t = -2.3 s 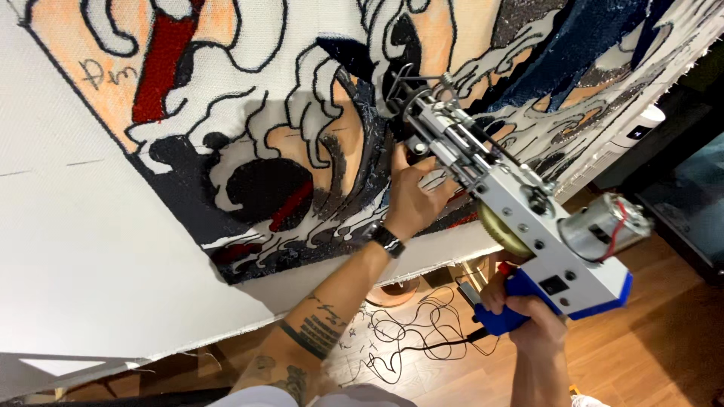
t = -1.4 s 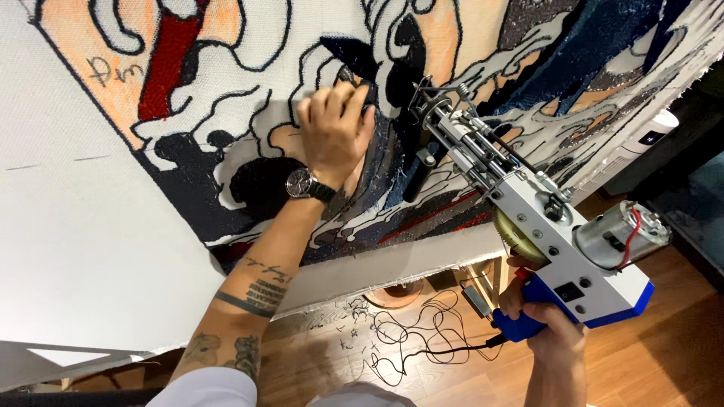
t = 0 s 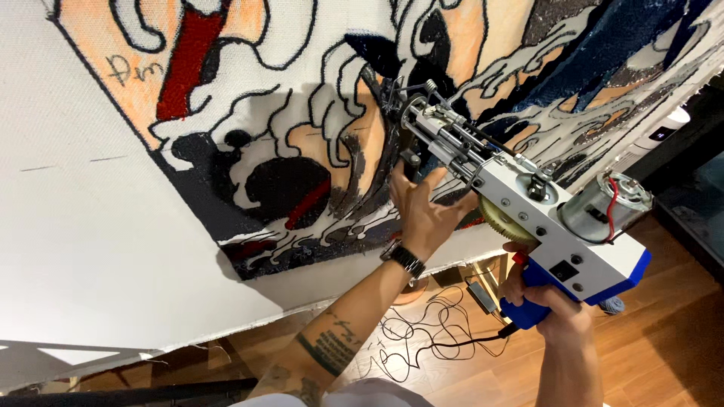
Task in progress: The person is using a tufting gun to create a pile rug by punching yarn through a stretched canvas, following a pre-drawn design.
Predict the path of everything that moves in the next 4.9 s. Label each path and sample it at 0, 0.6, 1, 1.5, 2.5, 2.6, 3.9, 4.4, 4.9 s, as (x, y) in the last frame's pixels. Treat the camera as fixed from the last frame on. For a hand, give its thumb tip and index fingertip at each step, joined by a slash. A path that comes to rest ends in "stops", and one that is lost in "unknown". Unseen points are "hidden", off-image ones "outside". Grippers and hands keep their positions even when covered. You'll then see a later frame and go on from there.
white and blue tufting gun: (529, 213) (540, 227) (535, 231) (540, 226) (546, 213) (546, 213) (518, 195) (481, 175) (462, 175)
left hand: (474, 199)/(451, 177) (469, 201)/(457, 184) (485, 221)/(474, 231) (482, 214)/(470, 231) (392, 183)/(393, 164) (392, 182)/(393, 166) (382, 179)/(380, 157) (380, 146)/(364, 143) (370, 140)/(352, 126)
right hand: (527, 288)/(513, 250) (536, 302)/(517, 258) (535, 305)/(513, 262) (540, 303)/(514, 258) (544, 292)/(521, 247) (543, 292)/(520, 247) (510, 277)/(497, 234) (463, 250)/(470, 220) (459, 244)/(467, 221)

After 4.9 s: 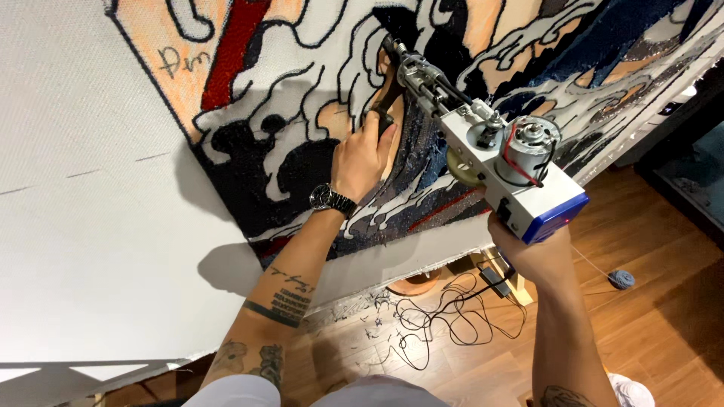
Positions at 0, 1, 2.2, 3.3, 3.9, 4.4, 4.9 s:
white and blue tufting gun: (489, 158) (502, 161) (497, 165) (499, 159) (534, 202) (562, 211) (601, 209)
left hand: (396, 129)/(377, 118) (395, 129)/(386, 126) (393, 126)/(383, 127) (395, 120)/(386, 121) (464, 164)/(453, 149) (468, 154)/(460, 132) (515, 146)/(499, 116)
right hand: (489, 224)/(496, 203) (474, 215)/(476, 220) (476, 223)/(475, 220) (474, 212)/(474, 216) (511, 270)/(503, 235) (538, 275)/(524, 246) (571, 284)/(553, 250)

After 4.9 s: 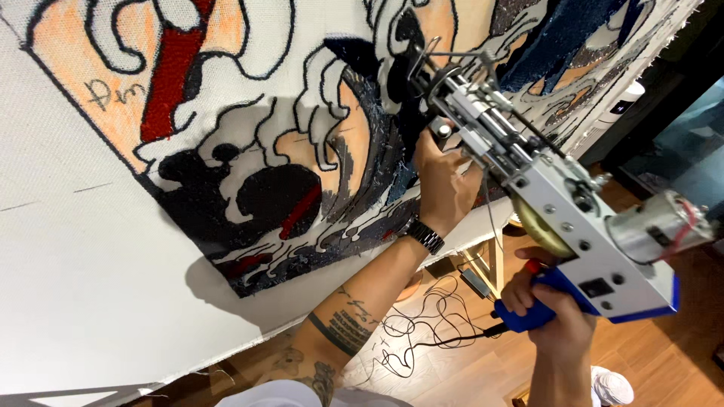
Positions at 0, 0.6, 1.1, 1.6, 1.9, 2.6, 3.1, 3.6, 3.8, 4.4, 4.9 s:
white and blue tufting gun: (559, 213) (526, 204) (516, 193) (511, 187) (509, 180) (448, 166) (446, 166) (452, 167) (450, 164) (514, 211) (544, 218)
left hand: (475, 156)/(456, 127) (453, 180)/(451, 172) (445, 179)/(443, 176) (440, 177)/(438, 175) (435, 175)/(433, 173) (398, 155)/(383, 132) (398, 157)/(377, 132) (401, 157)/(379, 125) (399, 156)/(373, 124) (426, 168)/(410, 164) (460, 175)/(450, 169)
right hand: (538, 287)/(519, 254) (521, 280)/(500, 251) (513, 264)/(495, 238) (507, 257)/(489, 235) (502, 250)/(483, 227) (471, 237)/(472, 240) (445, 235)/(465, 224) (456, 241)/(481, 219) (452, 235)/(475, 212) (508, 275)/(509, 277) (534, 288)/(515, 252)

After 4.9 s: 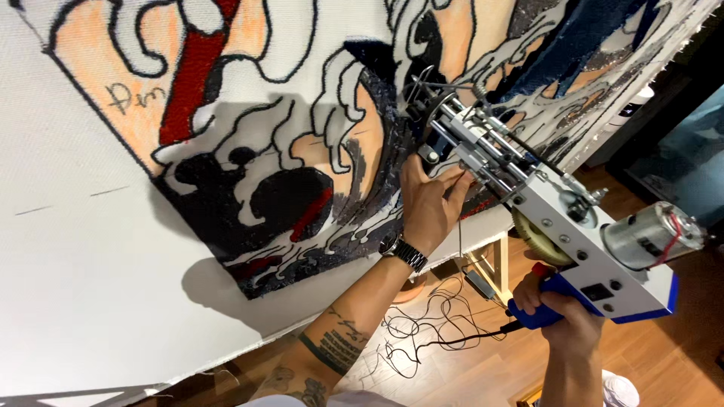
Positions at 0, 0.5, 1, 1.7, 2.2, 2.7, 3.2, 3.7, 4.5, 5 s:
white and blue tufting gun: (557, 222) (602, 219) (583, 228) (563, 224) (548, 227) (542, 235) (535, 239) (508, 261) (500, 267) (500, 262)
left hand: (470, 177)/(461, 171) (400, 121)/(363, 74) (404, 130)/(387, 83) (393, 151)/(392, 111) (391, 134)/(381, 92) (381, 97)/(373, 101) (377, 124)/(367, 113) (444, 251)/(430, 218) (423, 229)/(424, 231) (422, 228)/(422, 229)
right hand: (546, 293)/(526, 256) (580, 307)/(557, 263) (564, 305)/(545, 265) (552, 299)/(534, 262) (544, 301)/(528, 267) (544, 303)/(529, 271) (535, 308)/(519, 280) (511, 324)/(496, 294) (497, 332)/(488, 298) (497, 330)/(484, 301)

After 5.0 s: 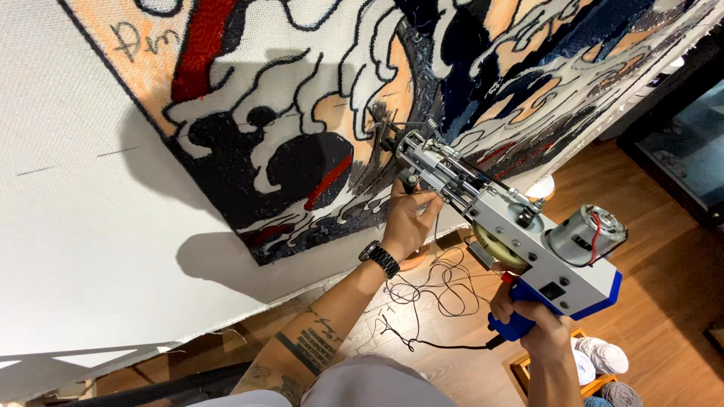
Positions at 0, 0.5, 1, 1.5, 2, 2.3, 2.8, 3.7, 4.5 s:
white and blue tufting gun: (523, 237) (518, 234) (503, 225) (481, 207) (438, 199) (448, 195) (445, 194) (461, 200) (513, 246)
left hand: (440, 199)/(439, 200) (436, 199)/(436, 200) (435, 195)/(428, 196) (427, 184)/(417, 188) (399, 172)/(391, 162) (403, 173)/(389, 158) (401, 167)/(390, 154) (401, 154)/(381, 138) (437, 195)/(441, 190)
right hand: (517, 305)/(505, 276) (510, 300)/(491, 271) (499, 291)/(495, 260) (479, 279)/(465, 247) (450, 262)/(457, 256) (438, 259)/(430, 242) (437, 256)/(429, 255) (446, 261)/(439, 254) (501, 311)/(493, 281)

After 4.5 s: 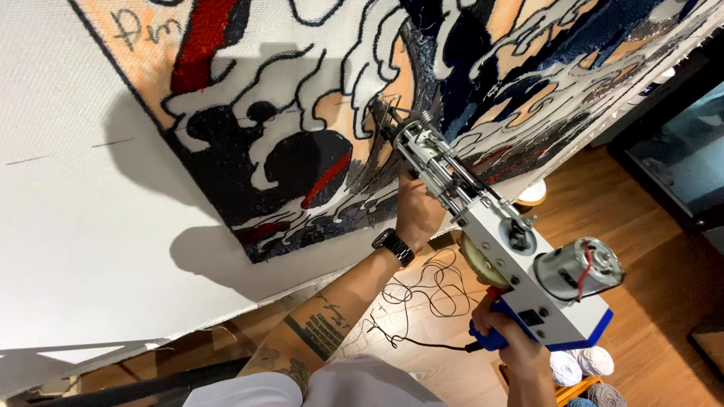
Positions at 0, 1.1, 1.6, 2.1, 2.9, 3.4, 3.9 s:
white and blue tufting gun: (506, 249) (490, 220) (461, 196) (467, 201) (475, 240) (459, 304) (448, 305)
left hand: (431, 196)/(435, 192) (434, 182)/(410, 200) (411, 176)/(399, 164) (414, 181)/(401, 163) (375, 215)/(373, 229) (380, 283)/(376, 287) (385, 319)/(374, 312)
right hand: (492, 312)/(485, 283) (480, 288)/(465, 261) (456, 266)/(447, 241) (453, 259)/(459, 280) (494, 295)/(470, 301) (462, 346)/(460, 346) (461, 343)/(468, 311)

